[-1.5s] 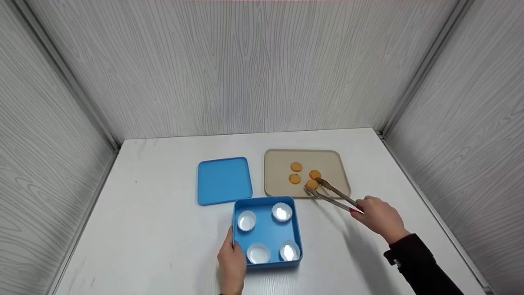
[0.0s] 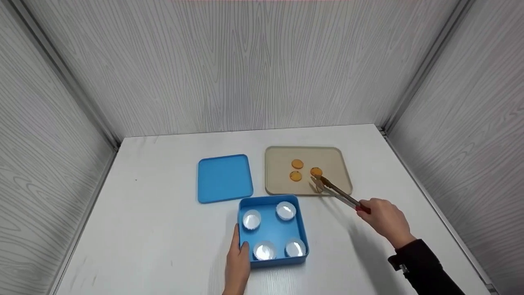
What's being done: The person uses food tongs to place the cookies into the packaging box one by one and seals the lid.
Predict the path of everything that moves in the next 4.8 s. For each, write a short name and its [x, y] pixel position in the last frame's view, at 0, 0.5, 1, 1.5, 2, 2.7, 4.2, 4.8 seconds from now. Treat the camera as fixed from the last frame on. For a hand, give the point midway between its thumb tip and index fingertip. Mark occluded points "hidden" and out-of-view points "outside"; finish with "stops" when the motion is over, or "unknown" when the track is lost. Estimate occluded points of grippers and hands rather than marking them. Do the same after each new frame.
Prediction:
metal tongs with red handles: [349, 200] [354, 203] [358, 205] [355, 203] [335, 217] [323, 228] [340, 210] [349, 199]
round golden cookie: [319, 182] [324, 186] [324, 188] [320, 181] [294, 193] [285, 208] [284, 214] [284, 214]
right hand: [355, 210] [362, 214] [366, 215] [362, 212] [345, 226] [335, 239] [349, 221] [358, 212]

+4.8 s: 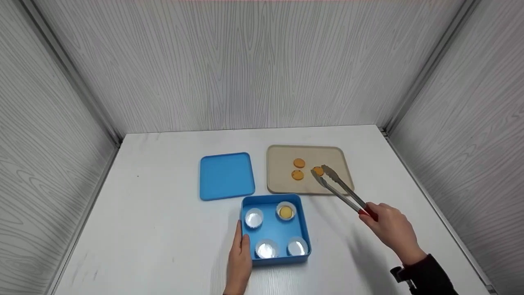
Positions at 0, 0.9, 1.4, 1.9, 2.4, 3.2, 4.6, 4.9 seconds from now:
metal tongs with red handles: [351, 198] [348, 196] [345, 194] [345, 192] [346, 194] [347, 195] [346, 193] [340, 194]
right hand: [359, 212] [355, 208] [352, 205] stops

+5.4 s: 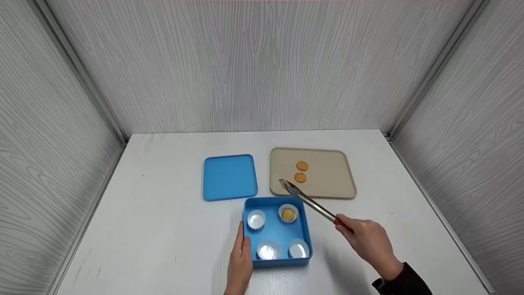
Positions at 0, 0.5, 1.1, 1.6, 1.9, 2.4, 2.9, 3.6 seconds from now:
metal tongs with red handles: [320, 209] [299, 224] [290, 230] [289, 230] [290, 229] [300, 221] [323, 201] [333, 197]
round golden cookie: [285, 184] [263, 203] [255, 213] [256, 216] [255, 221] stops
right hand: [333, 219] [313, 232] [303, 238] [303, 238] [302, 237] [312, 230] [334, 211] [342, 211]

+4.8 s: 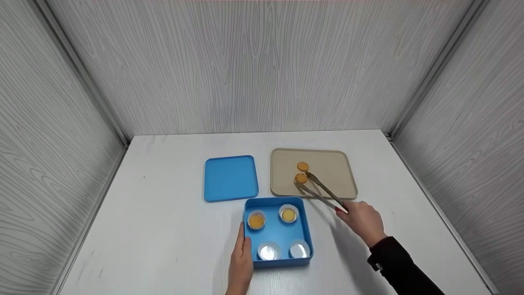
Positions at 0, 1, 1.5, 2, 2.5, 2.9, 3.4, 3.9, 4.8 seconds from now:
metal tongs with red handles: [328, 197] [329, 198] [331, 200] [335, 206] [342, 225] [346, 242] [350, 253] stops
round golden cookie: [300, 178] [301, 180] [301, 179] [299, 180] [298, 196] [295, 215] [298, 236] [298, 246] [296, 251]
right hand: [337, 210] [338, 211] [342, 214] [346, 218] [355, 235] [359, 252] [367, 261] [369, 263] [365, 259]

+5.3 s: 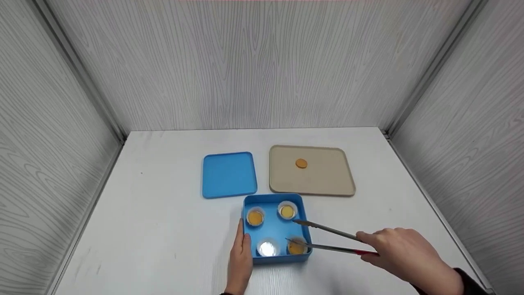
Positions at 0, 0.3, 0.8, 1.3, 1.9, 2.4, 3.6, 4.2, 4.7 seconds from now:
metal tongs with red handles: [346, 243] [344, 232] [346, 210] [346, 194] [345, 181] [341, 179] [327, 179] stops
right hand: [363, 248] [362, 240] [359, 221] [359, 207] [353, 196] [347, 192] [333, 190] stops

